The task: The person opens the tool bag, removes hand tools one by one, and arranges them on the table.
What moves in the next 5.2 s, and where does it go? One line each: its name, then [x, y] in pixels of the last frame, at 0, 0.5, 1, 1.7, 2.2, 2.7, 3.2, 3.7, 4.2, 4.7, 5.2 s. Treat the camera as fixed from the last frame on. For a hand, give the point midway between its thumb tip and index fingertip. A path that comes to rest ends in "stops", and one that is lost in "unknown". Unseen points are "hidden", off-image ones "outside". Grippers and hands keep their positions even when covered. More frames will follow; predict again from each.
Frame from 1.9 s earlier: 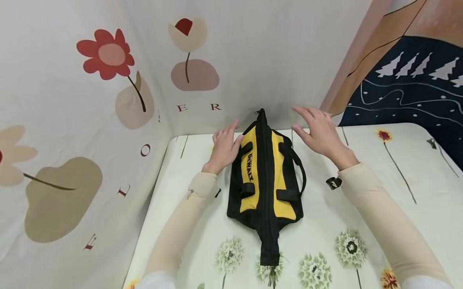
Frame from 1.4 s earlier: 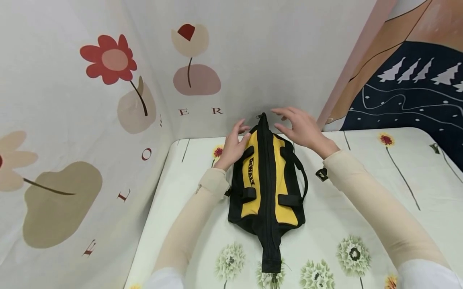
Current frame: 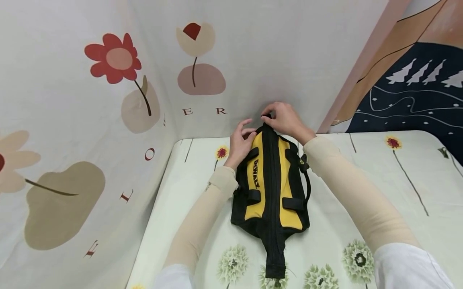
right hand: [256, 118] [260, 113] [263, 113] [261, 132] [264, 148] [267, 176] [269, 204] [269, 227] [270, 253] [271, 248] [280, 198]

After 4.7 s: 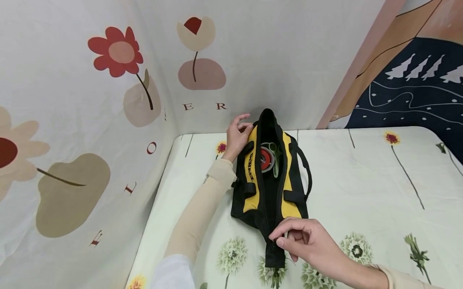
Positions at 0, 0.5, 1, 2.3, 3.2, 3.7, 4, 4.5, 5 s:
left hand: [245, 120] [247, 121] [252, 133] [237, 154] [229, 155] [234, 161] stops
right hand: [270, 239] [279, 191] [279, 165] [296, 171] [308, 170] [305, 172] [302, 170] [301, 159] [283, 144]

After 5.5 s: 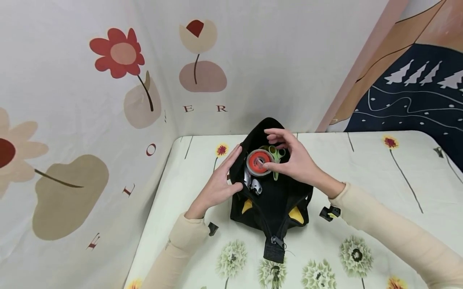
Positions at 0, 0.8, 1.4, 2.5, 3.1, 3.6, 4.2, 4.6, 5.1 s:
white tape roll: [260, 163] [260, 163] [260, 163] [260, 164] [263, 166] [265, 165] [277, 155] [293, 150] [317, 148]
right hand: [259, 148] [254, 159] [254, 161] [252, 162] [255, 165] [257, 165] [271, 154] [288, 149] [311, 147]

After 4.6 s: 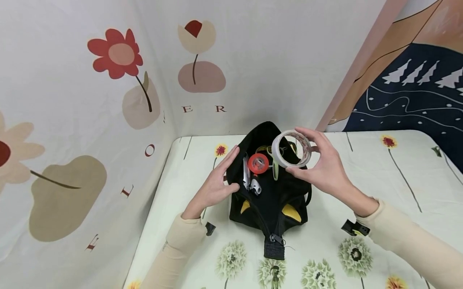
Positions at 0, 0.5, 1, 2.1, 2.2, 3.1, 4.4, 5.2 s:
white tape roll: [292, 150] [316, 147] [326, 151] [316, 163] stops
right hand: [287, 149] [310, 147] [320, 150] [310, 162] [310, 163] [309, 163] [304, 142] [271, 146]

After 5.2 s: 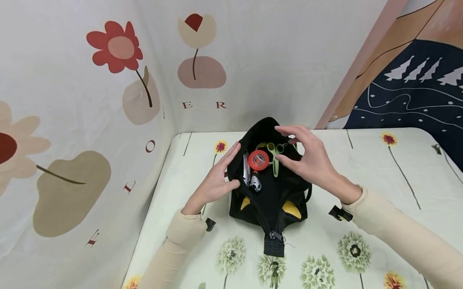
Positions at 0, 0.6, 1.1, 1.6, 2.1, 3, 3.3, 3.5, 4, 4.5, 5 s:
right hand: [272, 143] [261, 145] [257, 147] [252, 151] [251, 158] stops

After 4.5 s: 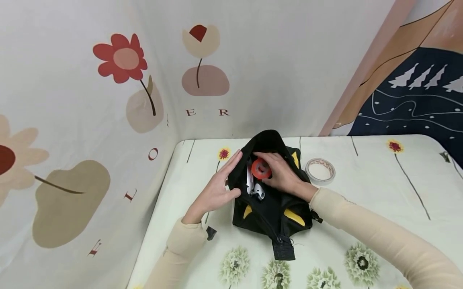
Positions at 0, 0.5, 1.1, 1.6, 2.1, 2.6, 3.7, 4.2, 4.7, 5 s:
red tape roll: [262, 169] [263, 169] [265, 172] [279, 161] [295, 160] [309, 158] [341, 160] [347, 164] [349, 168] [348, 169]
right hand: [252, 166] [252, 167] [255, 169] [270, 160] [288, 158] [302, 156] [334, 157] [340, 160] [341, 164] [341, 166]

